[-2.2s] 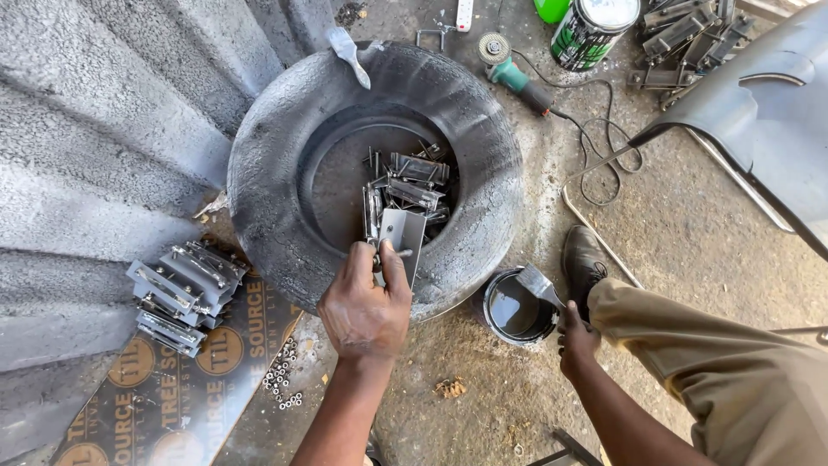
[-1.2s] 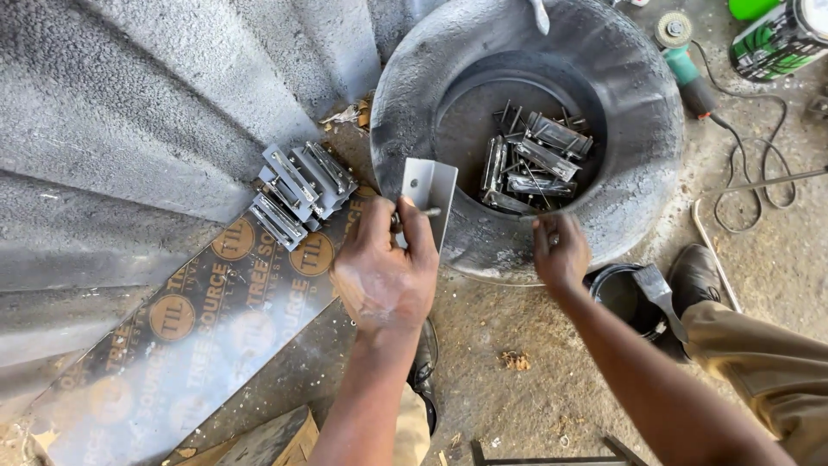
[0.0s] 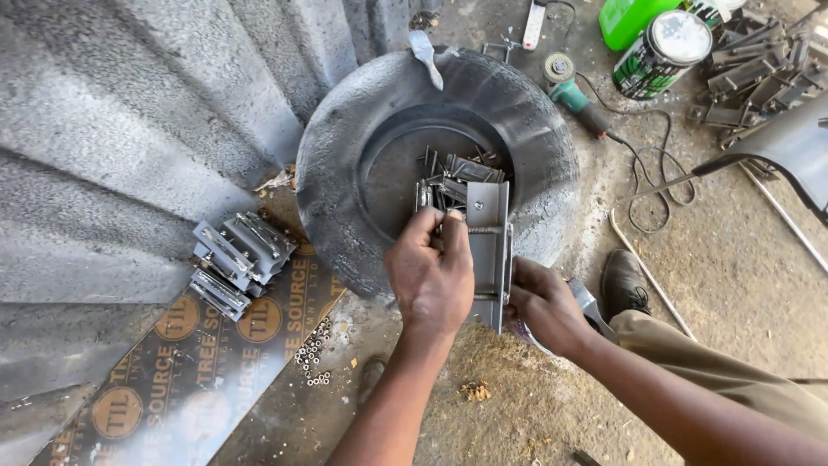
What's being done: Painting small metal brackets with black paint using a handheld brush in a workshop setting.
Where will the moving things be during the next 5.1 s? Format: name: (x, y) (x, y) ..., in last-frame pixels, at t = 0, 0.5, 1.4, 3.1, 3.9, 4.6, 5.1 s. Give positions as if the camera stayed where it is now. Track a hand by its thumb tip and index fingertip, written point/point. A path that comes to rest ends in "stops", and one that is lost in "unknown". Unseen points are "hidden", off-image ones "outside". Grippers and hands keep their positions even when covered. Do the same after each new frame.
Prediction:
grey metal angle bracket with bolts: (486, 255) (497, 240) (490, 237) (497, 312) (444, 312) (539, 301) (551, 276)
steel U-bolt: (480, 207) (489, 192) (478, 191) (465, 268) (414, 279) (484, 264) (503, 241)
small steel hex nut: hidden hidden hidden (327, 377) (325, 347) (460, 258) (490, 241)
left hand: (452, 218)/(467, 240) (466, 206)/(477, 223) (457, 206)/(467, 225) (326, 379)/(328, 377) (318, 346)/(322, 344) (470, 265)/(450, 255) (501, 247)/(487, 236)
right hand: (501, 289)/(491, 287) (505, 262)/(500, 266) (498, 263)/(493, 263) (514, 316)/(510, 309) (464, 314)/(457, 315) (550, 305)/(543, 303) (560, 286)/(561, 282)

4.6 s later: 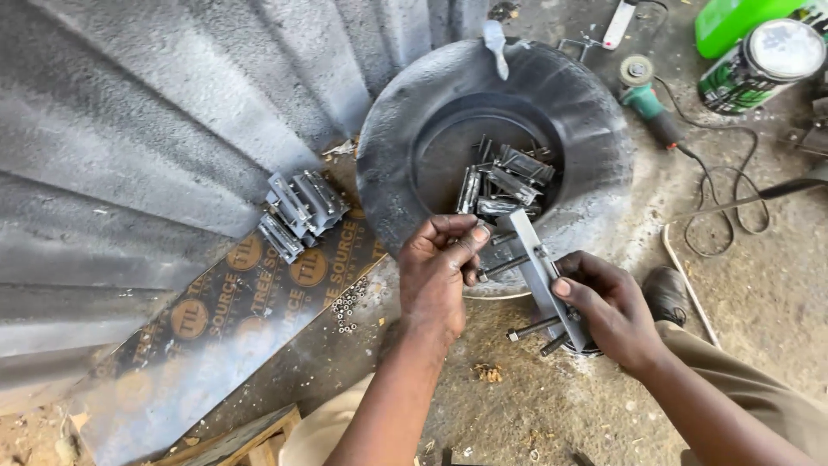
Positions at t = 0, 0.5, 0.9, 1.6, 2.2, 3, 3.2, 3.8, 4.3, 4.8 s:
grey metal angle bracket with bolts: (547, 280) (566, 262) (549, 261) (543, 260) (541, 263) (537, 267) (540, 265) (535, 267) (542, 263) (534, 270)
steel U-bolt: (503, 238) (528, 223) (513, 224) hidden hidden hidden hidden hidden hidden hidden
small steel hex nut: (480, 227) (513, 219) (504, 223) (498, 222) (496, 228) (494, 232) (500, 229) (496, 231) hidden hidden
left hand: (487, 234)/(473, 223) (521, 226)/(511, 215) (513, 227)/(500, 218) (499, 216)/(496, 227) (491, 239)/(497, 224) (487, 228)/(489, 241) (494, 239)/(496, 226) (501, 236)/(504, 228) (489, 232)/(498, 242) (491, 233)/(494, 244)
right hand: (556, 284)/(551, 282) (571, 272)/(575, 269) (555, 268)/(560, 266) (545, 272)/(552, 261) (543, 274)/(553, 263) (540, 278)/(548, 267) (542, 272)/(548, 265) (538, 278)/(545, 268) (545, 274)/(549, 267) (536, 281)/(543, 270)

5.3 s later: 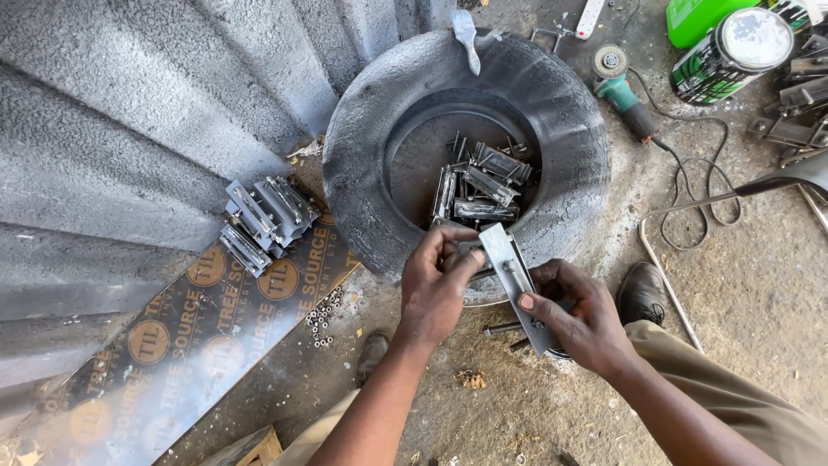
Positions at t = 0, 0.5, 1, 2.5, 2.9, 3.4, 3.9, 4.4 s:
grey metal angle bracket with bolts: (516, 287) (520, 285) (568, 223) (560, 231) stops
small steel hex nut: hidden hidden (492, 269) (516, 281) (513, 282) (514, 283) (519, 282) (526, 286)
left hand: (478, 251)/(481, 244) (473, 259)/(481, 242) (486, 276)/(494, 259) (512, 279)/(511, 269) (511, 278)/(510, 281) (513, 282)/(512, 284) (517, 289)/(525, 275) (516, 286)/(529, 283)
right hand: (518, 301)/(524, 290) (525, 297)/(527, 287) (576, 234)/(570, 233) (559, 235)/(570, 243) (554, 239)/(569, 242) (552, 241)/(561, 249) (558, 230)/(567, 246) (564, 230)/(567, 251)

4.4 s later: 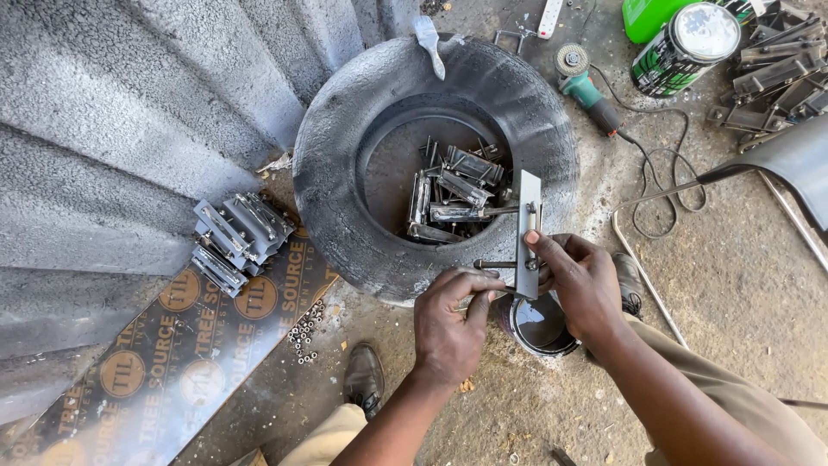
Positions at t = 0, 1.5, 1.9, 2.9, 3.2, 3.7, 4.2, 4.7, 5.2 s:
left hand: (489, 291)/(501, 287) (494, 292)/(500, 291) (492, 294)/(499, 286) (490, 288)/(491, 279) (497, 288)/(493, 300) (493, 297)/(493, 299) (497, 287)/(494, 304) (496, 293)/(499, 301) (493, 295)/(496, 284)
right hand: (531, 232)/(537, 252) (531, 237)/(544, 257) (531, 239)/(542, 253) (524, 245)/(527, 255) (522, 245)/(531, 254) (520, 248)/(531, 257) (524, 245)/(532, 251) stops

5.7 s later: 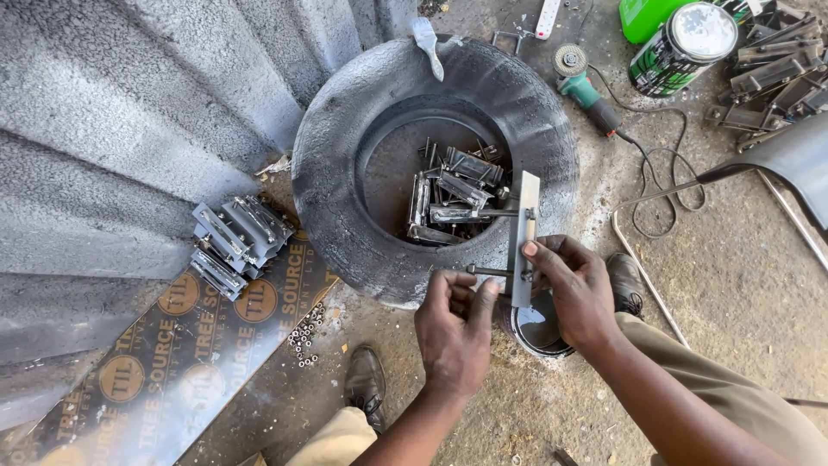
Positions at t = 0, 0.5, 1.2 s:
grey metal angle bracket with bolts: (525, 238) (532, 239) (500, 246)
left hand: (490, 286)/(482, 289) (497, 286)/(492, 299) (480, 304)/(480, 311)
right hand: (527, 248)/(531, 254) (533, 251)/(539, 255) (509, 254)/(511, 262)

